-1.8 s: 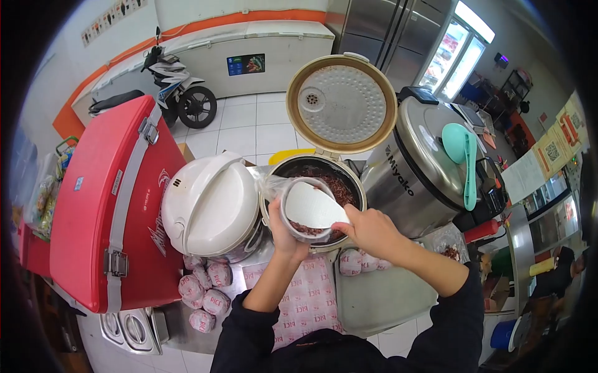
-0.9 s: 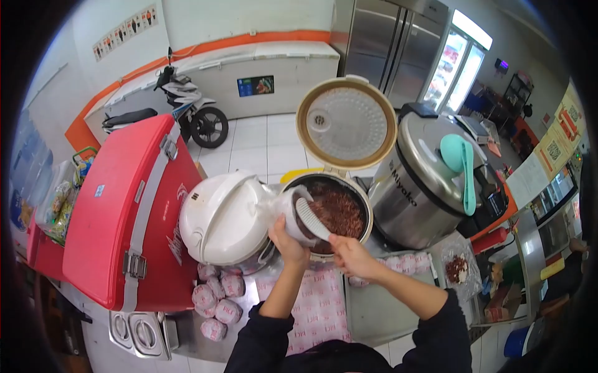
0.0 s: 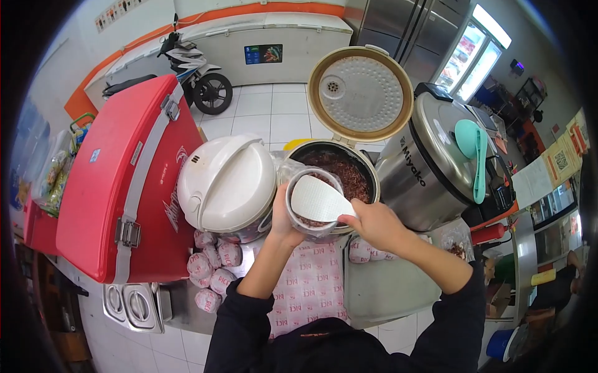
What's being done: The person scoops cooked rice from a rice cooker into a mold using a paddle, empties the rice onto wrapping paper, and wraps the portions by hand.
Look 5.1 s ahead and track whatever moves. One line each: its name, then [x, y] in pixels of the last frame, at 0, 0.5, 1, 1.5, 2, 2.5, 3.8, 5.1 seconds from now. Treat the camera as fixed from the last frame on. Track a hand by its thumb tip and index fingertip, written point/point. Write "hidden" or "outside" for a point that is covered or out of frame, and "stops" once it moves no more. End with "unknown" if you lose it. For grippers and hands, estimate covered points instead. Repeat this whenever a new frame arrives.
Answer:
white rice paddle: [323, 201] [321, 200] [334, 190] [339, 153] stops
plastic-lined rice mold cup: [313, 201] [308, 200] [289, 261] [307, 298] [304, 292] [323, 185] stops
pink printed rice wrapper: [305, 282] [305, 282] [305, 282] [305, 282] [305, 282] [305, 282] [297, 314] [297, 314]
left hand: [291, 182]/[315, 176] [286, 178]/[308, 175] [268, 254]/[292, 247] [310, 317]/[301, 287] [289, 324]/[274, 302] [282, 328]/[277, 325] [261, 303]/[256, 302] [293, 323]/[299, 309]
right hand: [340, 218]/[360, 216] [338, 215]/[345, 230] [342, 198]/[350, 193] [316, 307]/[324, 296] [315, 302]/[320, 303] [338, 271]/[342, 271] [332, 298]/[337, 301] [305, 328]/[303, 321]

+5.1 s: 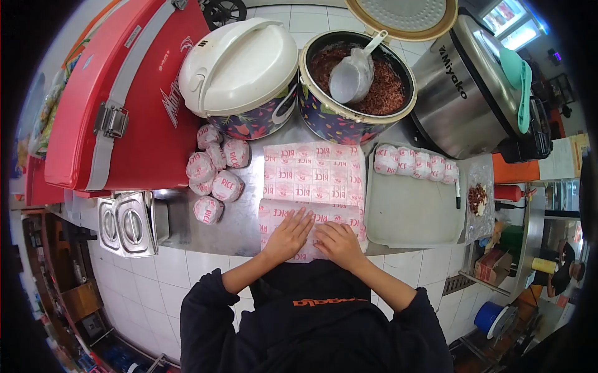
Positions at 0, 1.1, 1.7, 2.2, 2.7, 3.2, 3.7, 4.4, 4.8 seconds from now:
pink printed rice wrapper: [311, 227] [308, 216] [323, 201] [320, 196] [347, 189] [377, 187] [385, 190] stops
left hand: [305, 238]/[313, 220] [288, 220]/[289, 217] [320, 218]/[316, 211] [314, 198]/[314, 192] [335, 194]/[334, 187] [388, 205]/[401, 180] [394, 213]/[409, 190] [345, 208]/[339, 181] [355, 215]/[360, 192]
right hand: [319, 244]/[318, 234] [324, 223]/[325, 216] [336, 196]/[340, 197] [323, 212]/[319, 200] [343, 201]/[353, 182] [387, 182]/[385, 185] [395, 219]/[393, 215] [392, 224]/[391, 221] [391, 223]/[391, 221]

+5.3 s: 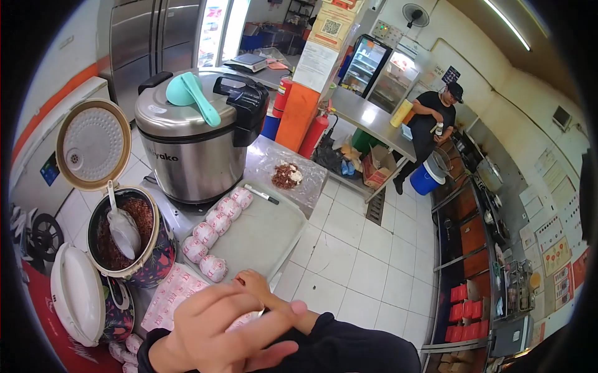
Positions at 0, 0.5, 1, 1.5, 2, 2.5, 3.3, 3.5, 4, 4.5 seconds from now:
white rice paddle: [112, 199] [112, 199] [112, 199] [118, 226] [106, 230] [111, 234] [127, 225] [114, 220] [132, 189] [125, 214]
plastic-lined rice mold cup: [124, 232] [124, 232] [119, 247] [183, 325] [193, 329] [195, 328] [179, 314] [179, 316] [180, 320] [166, 311]
left hand: [291, 340]/[287, 308] [166, 341]/[112, 361] [112, 329]/[94, 313] [146, 335]/[164, 316] [158, 334]/[175, 322] [161, 334]/[175, 322] [147, 324]/[160, 309] unknown
right hand: [235, 280]/[239, 280] [157, 238]/[159, 238] [104, 234]/[104, 228] [118, 211]/[120, 210] [111, 226]/[114, 223] [119, 234]/[122, 232] [134, 223]/[137, 220] [118, 213]/[120, 211] [128, 212]/[130, 207] [127, 206]/[130, 202]

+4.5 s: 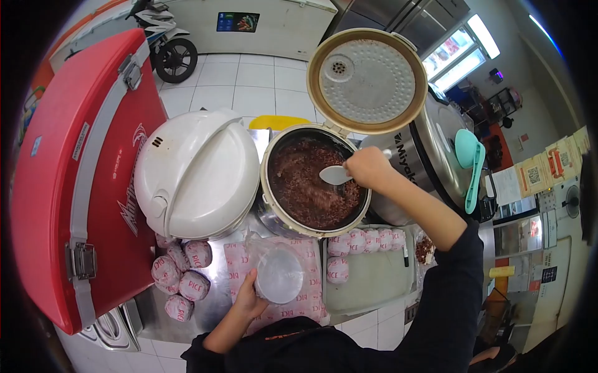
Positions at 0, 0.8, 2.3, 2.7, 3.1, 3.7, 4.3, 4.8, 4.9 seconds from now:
white rice paddle: [340, 174] [343, 183] [385, 168] [371, 168] [331, 183] [351, 190] [331, 192] [343, 164] [338, 161]
plastic-lined rice mold cup: [279, 275] [320, 201] [384, 172] [408, 184] [378, 191] [291, 300] [299, 295] [280, 287] [283, 288]
left hand: [252, 266]/[274, 261] [283, 217]/[258, 194] [323, 153]/[316, 139] [329, 147]/[328, 140] [258, 157]/[279, 140] [256, 282]/[284, 274] [264, 277]/[289, 270] [255, 271]/[280, 262] [259, 272]/[285, 264]
right hand: [351, 174]/[356, 173] [347, 176]/[340, 172] [415, 186]/[397, 174] [391, 180]/[385, 179] [338, 193]/[341, 193] [343, 184]/[344, 185] [338, 199]/[338, 187] [350, 168]/[351, 167] [341, 171]/[343, 166]

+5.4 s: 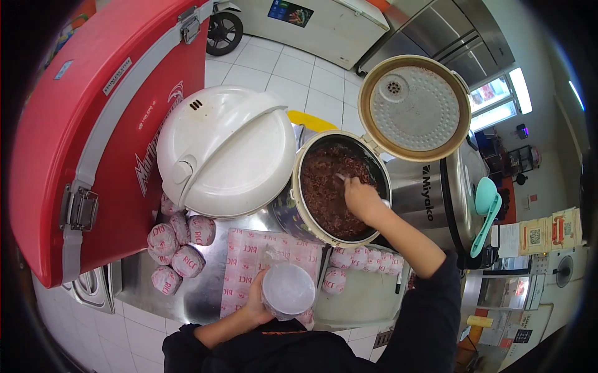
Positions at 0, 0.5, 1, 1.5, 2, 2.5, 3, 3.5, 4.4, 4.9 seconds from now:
white rice paddle: [344, 179] [357, 166] [332, 181] [358, 183] [348, 206] [353, 179] [347, 172] [335, 178] [430, 286] [438, 294]
plastic-lined rice mold cup: [288, 289] [286, 290] [285, 291] [275, 286] [289, 267] [292, 270] [284, 276] [281, 277] [300, 293] [298, 297]
left hand: [267, 267]/[292, 267] [263, 267]/[289, 267] [261, 270]/[287, 269] [249, 264]/[278, 265] [251, 249]/[281, 243] [260, 258]/[280, 243] [257, 258]/[275, 251] [257, 262]/[271, 261] [276, 276]/[297, 274] [275, 282]/[292, 280]
right hand: [350, 191]/[350, 181] [358, 191]/[361, 170] [343, 196]/[335, 183] [369, 188]/[370, 183] [350, 201]/[345, 198] [367, 186]/[364, 184] [363, 182]/[357, 173] [351, 186]/[345, 181] [431, 300]/[429, 294] [430, 308]/[435, 297]

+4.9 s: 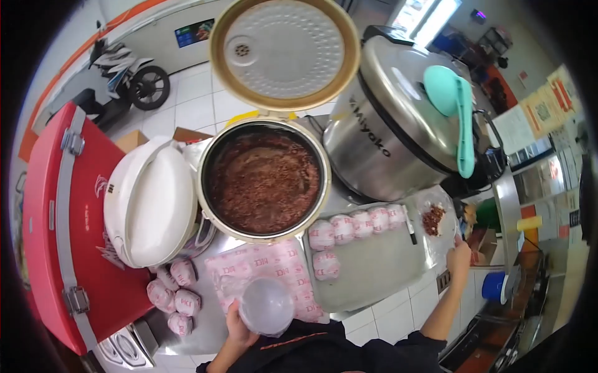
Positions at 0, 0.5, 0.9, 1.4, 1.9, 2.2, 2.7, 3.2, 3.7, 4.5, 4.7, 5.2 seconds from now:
white rice paddle: [458, 229] [292, 174] [268, 191] [276, 171] [258, 154] [279, 164] [257, 192] [248, 165] [277, 142] [250, 204] [235, 199] [235, 182]
plastic-lined rice mold cup: [266, 305] [255, 293] [239, 287] [216, 231] [244, 179] [183, 239] [198, 265] [232, 184] [231, 173] [234, 211] [220, 201] [200, 210]
left hand: [232, 299]/[257, 289] [224, 287]/[247, 279] [205, 283]/[230, 270] [206, 251]/[199, 226] [205, 171]/[234, 154] [149, 239]/[171, 213] [163, 262]/[186, 239] [202, 182]/[221, 164] [194, 168]/[223, 140] [202, 185]/[233, 179] [186, 184]/[215, 167] [163, 215]/[184, 184]
right hand: [455, 250]/[456, 234] [324, 179]/[319, 166] [274, 189]/[279, 181] [274, 181]/[277, 173] [323, 176]/[304, 153] [292, 163]/[297, 157] [262, 197]/[256, 190] [291, 192]/[272, 165] [317, 174]/[317, 157] [266, 224]/[293, 209] [259, 223]/[286, 210] [265, 200]/[285, 220]

